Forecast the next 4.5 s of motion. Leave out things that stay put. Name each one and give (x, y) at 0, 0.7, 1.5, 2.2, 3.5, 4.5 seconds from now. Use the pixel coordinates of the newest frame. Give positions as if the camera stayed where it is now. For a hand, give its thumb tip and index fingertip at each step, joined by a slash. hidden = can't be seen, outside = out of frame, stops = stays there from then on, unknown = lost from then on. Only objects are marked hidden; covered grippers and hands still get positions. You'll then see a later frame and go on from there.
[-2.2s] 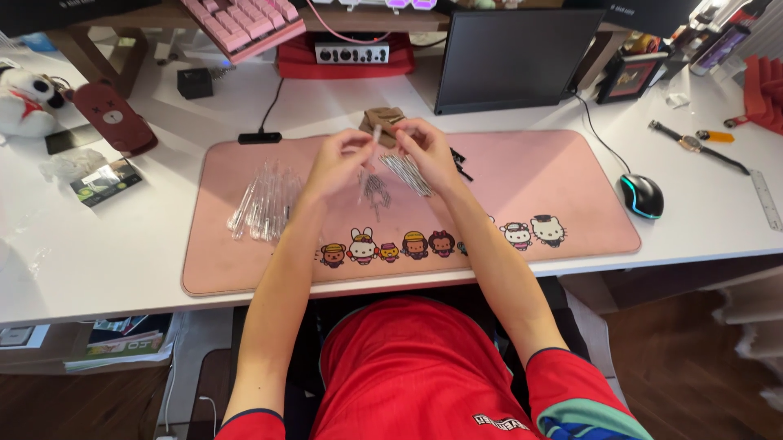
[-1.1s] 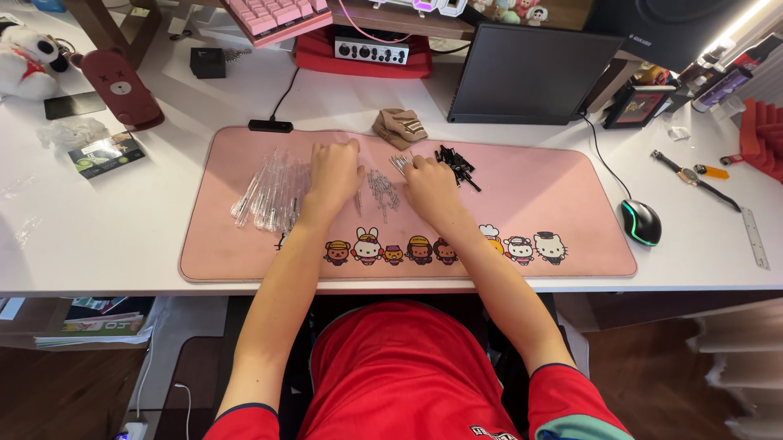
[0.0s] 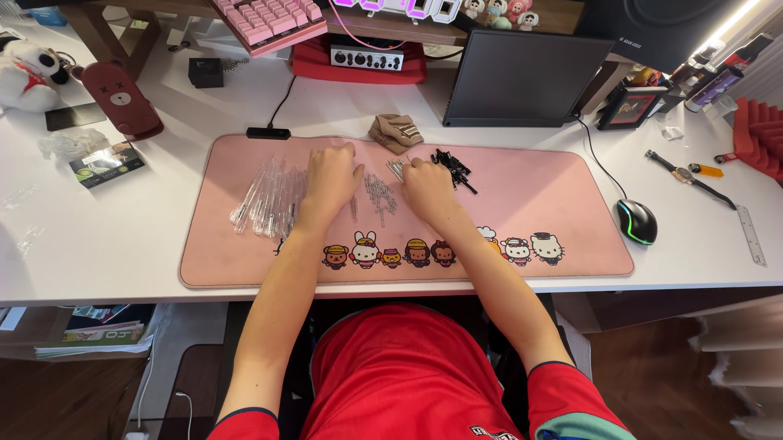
thin white pen refill: hidden hidden (396, 134) (361, 118) (400, 117) (402, 124)
left hand: (360, 168)/(352, 159) (362, 162)/(354, 156) (391, 147)/(397, 163) (365, 134)/(366, 135) (398, 138)/(397, 137) (392, 140)/(391, 142)
right hand: (412, 185)/(412, 181) (408, 180)/(410, 180) (399, 147)/(396, 149) (381, 139)/(387, 118) (402, 119)/(391, 125) (411, 112)/(401, 130)

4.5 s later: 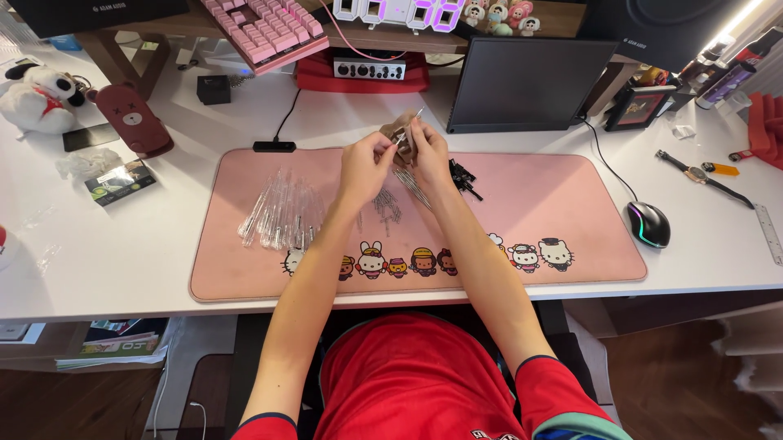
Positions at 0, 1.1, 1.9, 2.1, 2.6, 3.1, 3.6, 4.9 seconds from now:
left hand: (396, 148)/(394, 150) (397, 148)/(395, 150) (401, 151)/(400, 152) (401, 150)/(399, 152) (402, 150)/(403, 151) (406, 147)/(408, 134) (387, 129)/(389, 123) (402, 148)/(400, 149)
right hand: (414, 119)/(404, 137) (409, 124)/(401, 140) (427, 120)/(418, 132) (423, 126)/(416, 134) (428, 122)/(419, 128) (421, 126)/(412, 130) (426, 123)/(413, 124) (419, 124)/(411, 137)

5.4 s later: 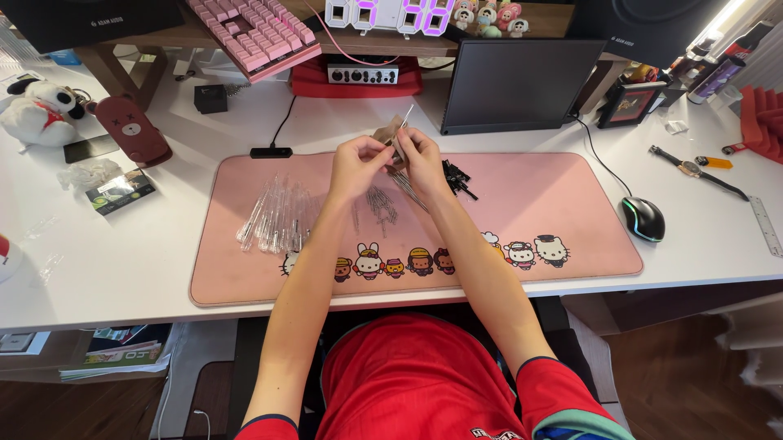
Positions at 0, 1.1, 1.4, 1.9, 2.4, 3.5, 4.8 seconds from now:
right hand: (399, 128)/(393, 144) (416, 124)/(411, 136) (401, 128)/(395, 142) (416, 123)/(408, 137) (410, 125)/(405, 140) (418, 114)/(411, 128) (408, 128)/(395, 133)

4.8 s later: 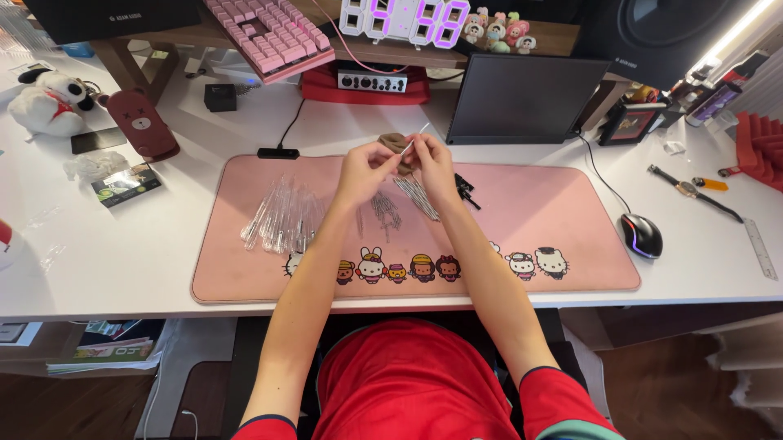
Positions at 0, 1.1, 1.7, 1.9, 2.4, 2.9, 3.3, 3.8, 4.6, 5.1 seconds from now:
clear plastic pen barrel: (360, 219) (360, 219) (360, 219) (360, 219) (367, 188) (375, 187) (390, 194) (389, 201) (388, 188) (384, 185)
thin white pen refill: (410, 145) (433, 150) (433, 149) (432, 149) (431, 150) (431, 149) (433, 149) (431, 148) (393, 171) (385, 179)
left hand: (401, 157)/(400, 156) (364, 176)/(349, 173) (362, 181)/(352, 181) (363, 177)/(350, 180) (370, 156)/(362, 168) (384, 155)/(384, 157) (396, 165)/(403, 168) (401, 177)/(407, 181) (398, 163)/(403, 168) (397, 157)/(402, 162)
right hand: (417, 136)/(404, 140) (444, 138)/(446, 128) (442, 138)/(449, 127) (442, 138)/(449, 127) (442, 138)/(448, 127) (442, 138)/(449, 126) (445, 136)/(454, 122) (445, 136)/(456, 121) (409, 149)/(409, 142) (403, 153)/(398, 150)

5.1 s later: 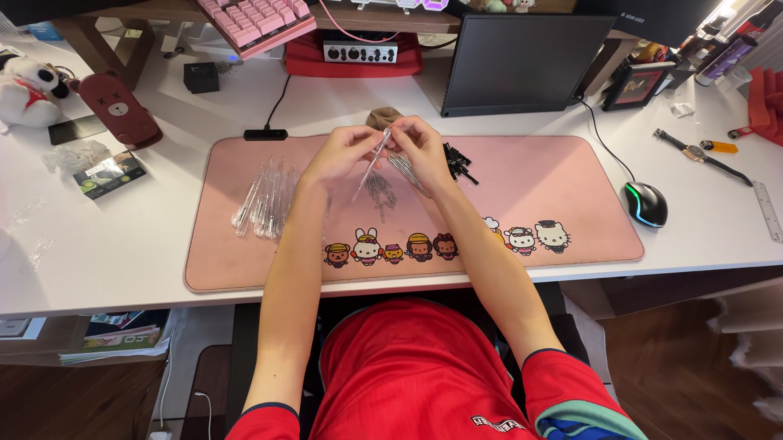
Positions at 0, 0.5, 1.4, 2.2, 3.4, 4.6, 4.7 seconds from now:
clear plastic pen barrel: (371, 166) (368, 166) (370, 165) (349, 167) (344, 192) stops
small black pen part: hidden hidden hidden hidden (469, 166) (404, 126) (405, 127)
left hand: (386, 135)/(391, 140) (385, 135)/(390, 141) (384, 132)/(387, 133) (365, 134)/(359, 129) (350, 164)/(341, 158) (311, 170)/(317, 167) (315, 181)/(312, 170)
right hand: (392, 130)/(387, 127) (391, 130)/(386, 127) (389, 131)/(383, 122) (455, 129)/(459, 127) (472, 173)/(479, 171) (409, 135)/(411, 133) (409, 135)/(412, 133)

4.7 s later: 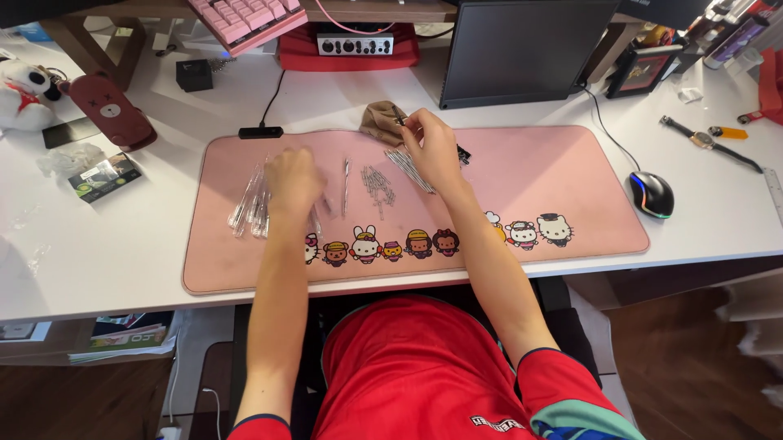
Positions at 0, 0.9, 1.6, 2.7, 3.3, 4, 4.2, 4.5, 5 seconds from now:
small black pen part: (400, 122) (369, 96) (333, 90) (376, 114) stops
left hand: (311, 179)/(308, 168) (371, 105)/(371, 110) (334, 101)/(335, 103) (377, 118)/(375, 120) (380, 123)/(378, 122) stops
right hand: (405, 130)/(408, 128) (373, 112)/(377, 111) (375, 125)/(374, 115) (391, 101)/(384, 100) (387, 106)/(379, 119) (388, 103)/(383, 118) (392, 101)/(386, 117) (395, 99)/(386, 116) (388, 106)/(385, 122)

